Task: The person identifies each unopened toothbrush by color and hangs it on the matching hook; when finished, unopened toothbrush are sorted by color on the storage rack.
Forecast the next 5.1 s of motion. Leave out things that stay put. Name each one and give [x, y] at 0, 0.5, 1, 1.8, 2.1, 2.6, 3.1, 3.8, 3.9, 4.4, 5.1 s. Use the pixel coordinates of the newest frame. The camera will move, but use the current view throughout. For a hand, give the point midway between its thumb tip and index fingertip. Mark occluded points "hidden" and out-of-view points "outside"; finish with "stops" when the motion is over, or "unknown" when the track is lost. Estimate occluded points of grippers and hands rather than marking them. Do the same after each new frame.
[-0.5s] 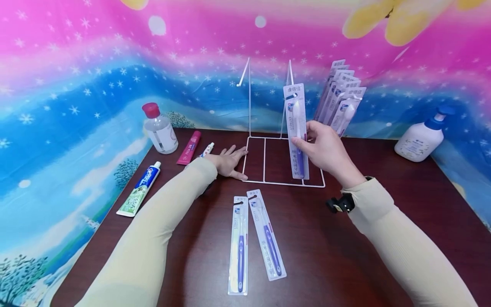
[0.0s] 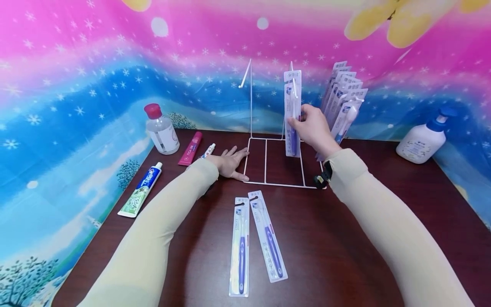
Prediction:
packaged purple toothbrush: [292, 115] [290, 105] [287, 101] stops
packaged purple toothbrush: [267, 234] [267, 234] [267, 234] [268, 235] [277, 233] [303, 226] [297, 168] [294, 136] [294, 135] [291, 117] [288, 110]
right hand: [287, 116] [285, 107] [285, 116] [257, 211] [265, 221] [288, 213] [288, 165] [284, 129] [284, 127] [283, 112] [282, 108]

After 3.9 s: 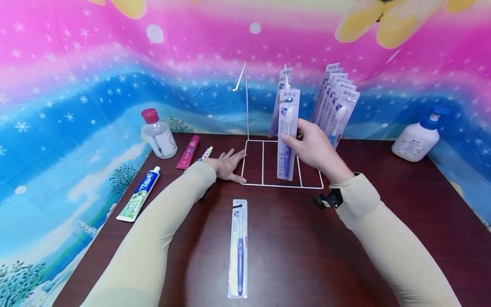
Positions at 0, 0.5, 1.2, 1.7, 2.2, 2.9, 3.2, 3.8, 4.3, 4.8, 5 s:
packaged purple toothbrush: [288, 136] [285, 119] [283, 112] stops
packaged purple toothbrush: [239, 246] [239, 246] [239, 246] [239, 246] [239, 246] [254, 246] [273, 232] [281, 171] [291, 137] [289, 132] [286, 124]
right hand: [279, 129] [278, 114] [277, 109] [282, 117] [259, 185] [244, 230] [260, 224] [273, 173] [281, 134] [279, 127] [278, 120]

